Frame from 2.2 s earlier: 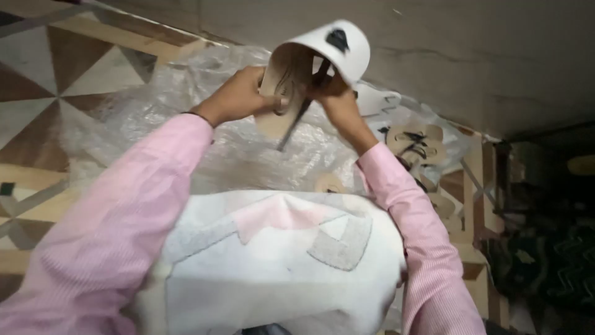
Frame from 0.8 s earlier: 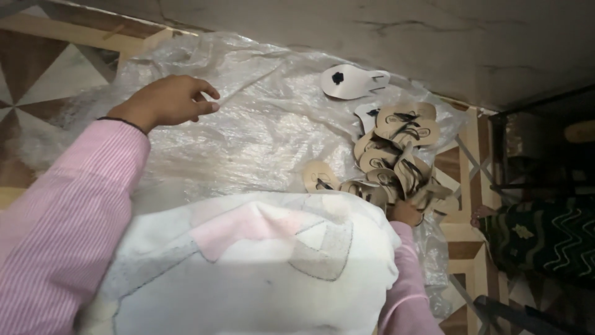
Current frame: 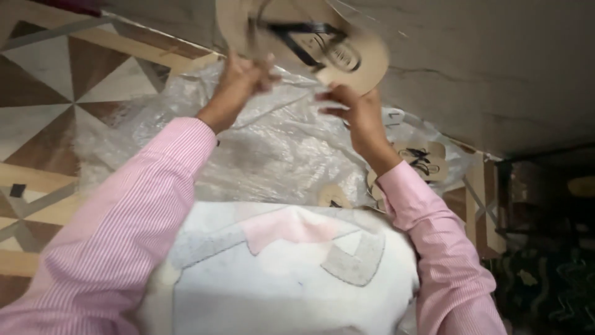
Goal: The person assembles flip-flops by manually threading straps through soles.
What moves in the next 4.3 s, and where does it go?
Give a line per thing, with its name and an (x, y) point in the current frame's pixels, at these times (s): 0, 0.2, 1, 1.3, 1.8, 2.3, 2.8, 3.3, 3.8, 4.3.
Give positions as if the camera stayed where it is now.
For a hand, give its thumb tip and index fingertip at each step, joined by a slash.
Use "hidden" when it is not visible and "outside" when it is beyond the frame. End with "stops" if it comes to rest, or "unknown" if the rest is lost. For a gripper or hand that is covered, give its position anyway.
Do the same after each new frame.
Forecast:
beige flip-flop with black strap: (302, 39) (281, 50) (291, 66) (289, 84) (278, 82) (282, 78) (272, 76) (367, 192) hidden hidden
left hand: (270, 58)/(250, 47) (248, 44)/(239, 21) (283, 90)/(283, 63) (275, 107)/(274, 115) (277, 112)/(276, 100) (284, 110)/(274, 87) (276, 100)/(270, 77) (278, 107)/(276, 94) (271, 111)/(271, 107) (269, 114)/(269, 110)
right hand: (338, 82)/(340, 73) (285, 99)/(283, 93) (283, 102)/(291, 99) (291, 98)/(293, 105) (299, 98)/(310, 92) (294, 99)/(300, 100) (307, 97)/(309, 93) (399, 206)/(388, 199) (397, 206)/(400, 199) (387, 214)/(390, 209)

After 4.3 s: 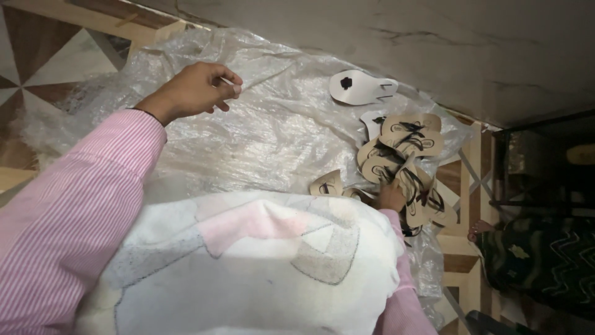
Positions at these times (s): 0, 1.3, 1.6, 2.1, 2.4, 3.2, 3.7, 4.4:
beige flip-flop with black strap: (409, 181) (201, 36) (255, 45) (258, 54) (250, 44) (291, 46) (292, 53) (267, 106)
left hand: (236, 90)/(237, 85) (236, 60)/(234, 50) (257, 75)/(259, 65) (252, 104)/(255, 69) (254, 91)/(237, 72) (265, 101)/(268, 78) (261, 110)/(268, 88) (253, 123)/(265, 113)
right hand: (378, 192)/(382, 187) (279, 80)/(300, 48) (268, 90)/(275, 68) (281, 83)/(280, 80) (304, 68)/(303, 70) (267, 82)/(274, 89) (294, 74)/(306, 85) (273, 86)/(277, 67)

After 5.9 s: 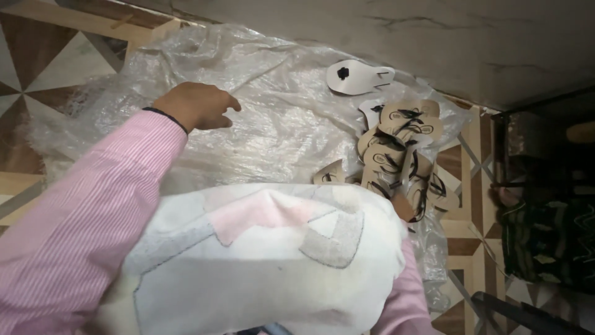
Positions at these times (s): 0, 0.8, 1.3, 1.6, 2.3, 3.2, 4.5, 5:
beige flip-flop with black strap: (416, 181) (412, 140) (243, 67) (236, 42) (244, 66) (243, 49) (371, 155) (375, 193)
left hand: (227, 127)/(236, 109) (225, 129)/(230, 113) (258, 49)/(276, 69) (234, 58)/(236, 27) (230, 97)/(236, 83) (242, 69)/(242, 57) (221, 128)/(217, 114) (215, 133)/(208, 117)
right hand: (385, 185)/(396, 180) (407, 152)/(417, 140) (276, 102)/(262, 58) (248, 55)/(232, 28) (259, 52)/(259, 60) (258, 49)/(261, 68) (383, 165)/(385, 150) (388, 207)/(396, 217)

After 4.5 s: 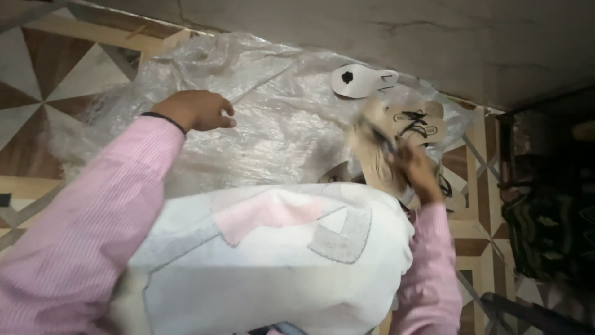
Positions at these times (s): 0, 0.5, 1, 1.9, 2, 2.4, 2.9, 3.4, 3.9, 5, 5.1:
beige flip-flop with black strap: (377, 149) (380, 188) hidden hidden hidden hidden hidden hidden hidden hidden hidden
beige flip-flop with black strap: hidden hidden hidden hidden hidden (338, 101) (277, 150) (276, 150) (274, 149) (276, 24) (277, 18)
left hand: (233, 126)/(228, 114) (227, 131)/(219, 117) (225, 124)/(217, 110) (232, 123)/(225, 110) (232, 123)/(226, 110) (237, 124)/(230, 109) (236, 122)/(229, 108) (239, 125)/(233, 111) (241, 125)/(235, 110) (249, 81)/(253, 69) (252, 82)/(254, 71)
right hand: (389, 158)/(390, 144) (394, 202)/(402, 211) (355, 163)/(359, 146) (409, 128)/(410, 127) (422, 114)/(426, 111) (388, 100)/(389, 97) (335, 150)/(339, 150) (302, 177)/(297, 158) (285, 180)/(286, 154) (277, 47)/(276, 45) (275, 45)/(274, 44)

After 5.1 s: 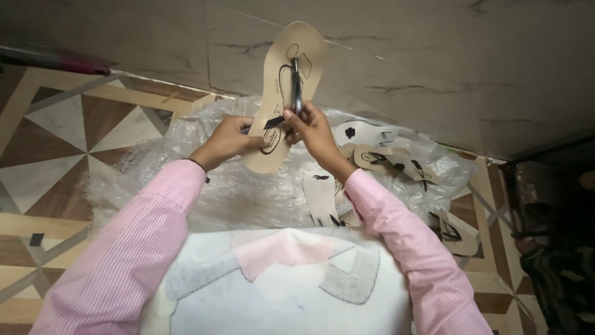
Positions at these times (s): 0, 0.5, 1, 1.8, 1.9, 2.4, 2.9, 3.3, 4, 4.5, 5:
beige flip-flop with black strap: (285, 96) (277, 108) (267, 121) (248, 103) (257, 104) (253, 99) (358, 190) hidden hidden hidden hidden
beige flip-flop with black strap: (321, 197) (321, 197) (321, 197) (321, 197) (321, 197) (321, 197) (321, 197) (321, 197) (303, 138) (267, 107) (280, 116)
left hand: (265, 142)/(267, 133) (269, 145)/(269, 132) (260, 165)/(255, 157) (262, 145)/(261, 136) (261, 145)/(260, 138) (260, 144)/(259, 129) (249, 187)/(253, 172) (252, 182)/(253, 167) (287, 157)/(283, 159) (268, 117)/(277, 121) (269, 128)/(271, 121)
right hand: (285, 113)/(284, 112) (274, 132)/(278, 122) (260, 157)/(267, 147) (268, 131)/(269, 126) (270, 128)/(271, 133) (276, 117)/(283, 117) (388, 209)/(384, 188) (365, 223)/(366, 221) (327, 153)/(329, 146) (283, 139)/(273, 120) (281, 144)/(291, 138)

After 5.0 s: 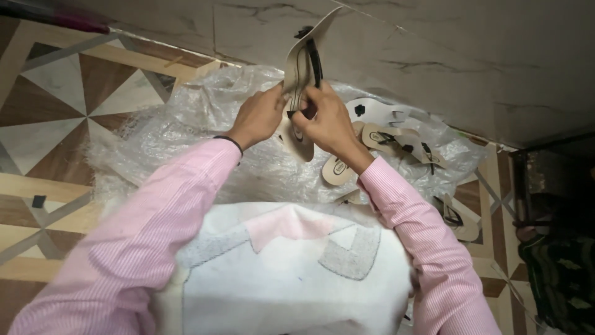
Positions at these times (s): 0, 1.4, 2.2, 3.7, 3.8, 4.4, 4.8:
beige flip-flop with black strap: (303, 84) (292, 76) (366, 190) hidden hidden hidden hidden
beige flip-flop with black strap: (342, 163) (342, 163) (342, 163) (298, 43) (283, 36) (315, 85) (296, 81)
left hand: (284, 97)/(286, 90) (276, 110)/(273, 74) (265, 158)/(272, 144) (289, 102)/(293, 80) (281, 98)/(288, 76) (289, 124)/(293, 114) (267, 126)/(265, 120)
right hand: (297, 115)/(308, 109) (336, 72)/(334, 88) (387, 197)/(377, 185) (320, 95)/(321, 93) (307, 101)/(316, 97) (304, 104)/(312, 96) (317, 101)/(327, 110)

